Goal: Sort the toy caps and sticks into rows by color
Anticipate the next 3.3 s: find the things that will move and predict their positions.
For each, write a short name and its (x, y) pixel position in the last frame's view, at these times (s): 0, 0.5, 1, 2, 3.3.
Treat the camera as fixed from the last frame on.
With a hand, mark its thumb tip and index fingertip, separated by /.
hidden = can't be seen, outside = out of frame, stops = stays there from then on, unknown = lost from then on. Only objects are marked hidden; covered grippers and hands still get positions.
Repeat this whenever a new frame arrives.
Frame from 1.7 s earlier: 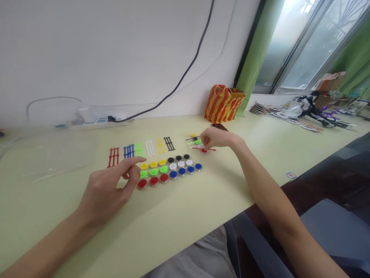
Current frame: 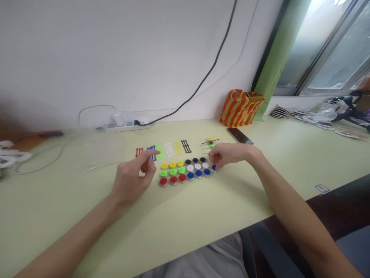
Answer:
blue toy cap: (214, 168) (199, 159) (136, 146) (136, 145) hidden
left hand: (153, 163)/(158, 156) (147, 147)/(153, 143) (135, 145)/(139, 142) (137, 145)/(140, 142) (137, 144)/(136, 146)
right hand: (218, 170)/(216, 168) (200, 163)/(200, 158) (139, 146)/(134, 146) (171, 137)/(166, 138) (157, 152)/(155, 154)

